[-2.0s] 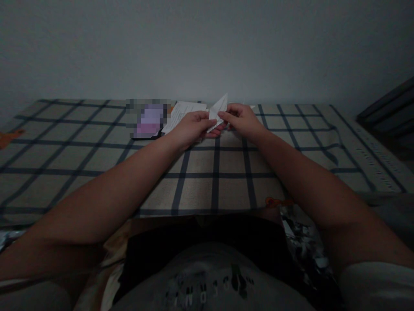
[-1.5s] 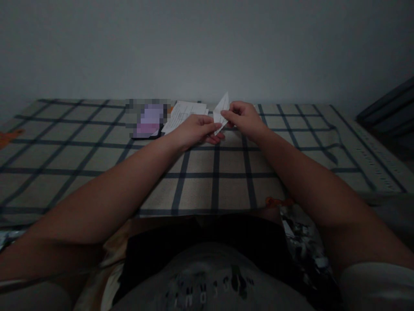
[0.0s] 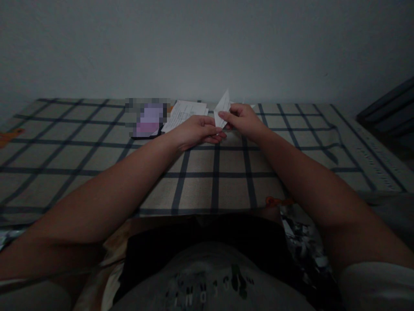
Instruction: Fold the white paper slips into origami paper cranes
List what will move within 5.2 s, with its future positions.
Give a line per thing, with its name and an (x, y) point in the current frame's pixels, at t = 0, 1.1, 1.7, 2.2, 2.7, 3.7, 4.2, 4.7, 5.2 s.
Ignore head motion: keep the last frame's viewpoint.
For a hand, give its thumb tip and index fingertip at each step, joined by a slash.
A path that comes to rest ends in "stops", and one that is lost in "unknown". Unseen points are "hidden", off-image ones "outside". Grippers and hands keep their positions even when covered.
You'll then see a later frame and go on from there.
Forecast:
partly folded white paper crane: (221, 111) (221, 113) (218, 118) (217, 118) (217, 119) (217, 115) (217, 118) (218, 122) (217, 122)
left hand: (222, 132)/(220, 132) (223, 124)/(223, 130) (220, 123)/(221, 125) (219, 124)/(218, 127) (218, 117)/(212, 124) (216, 119)/(211, 118) (217, 114)/(206, 121) (214, 107)/(205, 119) (214, 102)/(206, 118)
right hand: (215, 113)/(226, 122) (214, 115)/(222, 121) (213, 114)/(220, 123) (214, 119)/(221, 125) (215, 119)/(220, 125) (216, 115)/(221, 116) (215, 121)/(227, 125) stops

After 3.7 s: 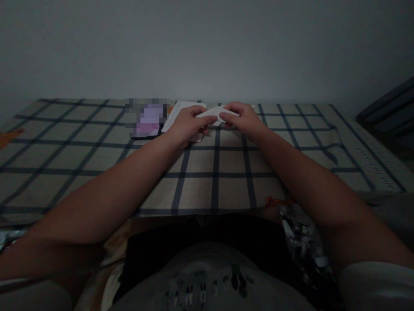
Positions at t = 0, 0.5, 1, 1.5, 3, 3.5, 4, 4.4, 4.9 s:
left hand: (216, 120)/(211, 118) (217, 115)/(206, 122) (214, 107)/(205, 119) (214, 102)/(207, 118) (210, 110)/(209, 117) (210, 116)/(206, 121) (215, 120)/(210, 124) (212, 118)/(205, 123) (215, 121)/(211, 127)
right hand: (217, 115)/(221, 117) (215, 121)/(227, 125) (215, 125)/(226, 128) (215, 124)/(229, 128) (215, 111)/(220, 119) (214, 123)/(213, 117) (214, 125)/(213, 125) (213, 123)/(214, 122) (214, 126)/(215, 126)

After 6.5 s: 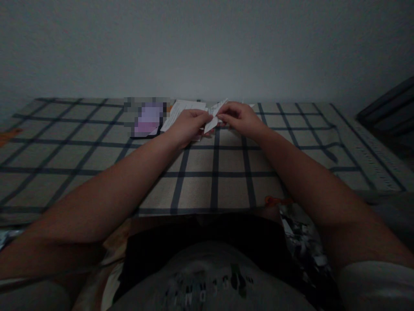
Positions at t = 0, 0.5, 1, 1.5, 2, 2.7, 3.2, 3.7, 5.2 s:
right hand: (217, 118)/(217, 119) (215, 117)/(215, 114) (216, 119)/(217, 109) (216, 114)/(216, 103) (215, 118)/(217, 102) (212, 120)/(214, 103) (217, 119)/(214, 117) (218, 122)/(215, 122) (216, 121)/(215, 121)

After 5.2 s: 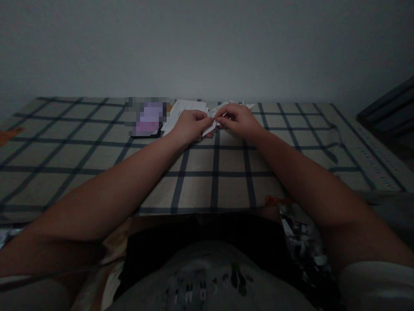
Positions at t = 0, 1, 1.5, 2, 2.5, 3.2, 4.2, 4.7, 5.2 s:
right hand: (217, 121)/(215, 121) (215, 114)/(217, 98) (214, 118)/(213, 108) (213, 118)/(214, 110) (217, 121)/(219, 116) (219, 120)/(219, 118) (218, 122)/(218, 114) (218, 123)/(217, 114) (213, 113)/(222, 121)

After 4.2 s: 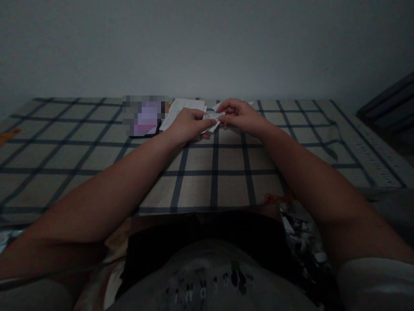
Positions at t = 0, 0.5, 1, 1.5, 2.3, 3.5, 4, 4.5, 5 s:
partly folded white paper crane: (212, 119) (213, 120) (213, 118) (213, 119) (215, 114) (215, 118) (214, 116) (212, 110) (212, 113)
left hand: (217, 123)/(213, 126) (217, 125)/(212, 128) (216, 121)/(210, 124) (220, 121)/(216, 124) (214, 115)/(214, 123) (213, 123)/(210, 128) (216, 123)/(211, 127) (213, 115)/(207, 121) (214, 119)/(207, 123)
right hand: (216, 120)/(217, 112) (216, 121)/(215, 113) (212, 111)/(220, 119) (211, 111)/(220, 119) (212, 115)/(221, 118) (212, 122)/(224, 121) (212, 117)/(221, 118) (210, 114)/(219, 123) (212, 120)/(222, 124)

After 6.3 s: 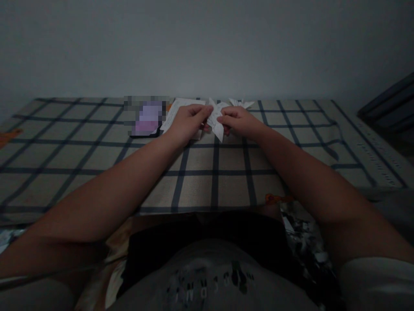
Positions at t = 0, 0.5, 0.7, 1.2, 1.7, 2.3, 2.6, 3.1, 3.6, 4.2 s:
partly folded white paper crane: (216, 120) (215, 124) (214, 124) (214, 125) (212, 124) (215, 112) (215, 104) (213, 116) stops
left hand: (214, 105)/(211, 117) (215, 113)/(214, 119) (215, 113)/(213, 119) (216, 114)/(214, 121) (215, 111)/(208, 120) (216, 113)/(207, 122) (215, 114)/(210, 111) (212, 113)/(213, 117) (212, 114)/(212, 117) (213, 105)/(214, 114)
right hand: (215, 120)/(224, 128) (213, 122)/(223, 128) (212, 122)/(224, 129) (213, 119)/(225, 129) (211, 122)/(222, 131) (211, 116)/(223, 122) (216, 111)/(225, 112) (220, 122)/(218, 118) (214, 129)/(217, 120) (220, 112)/(224, 118)

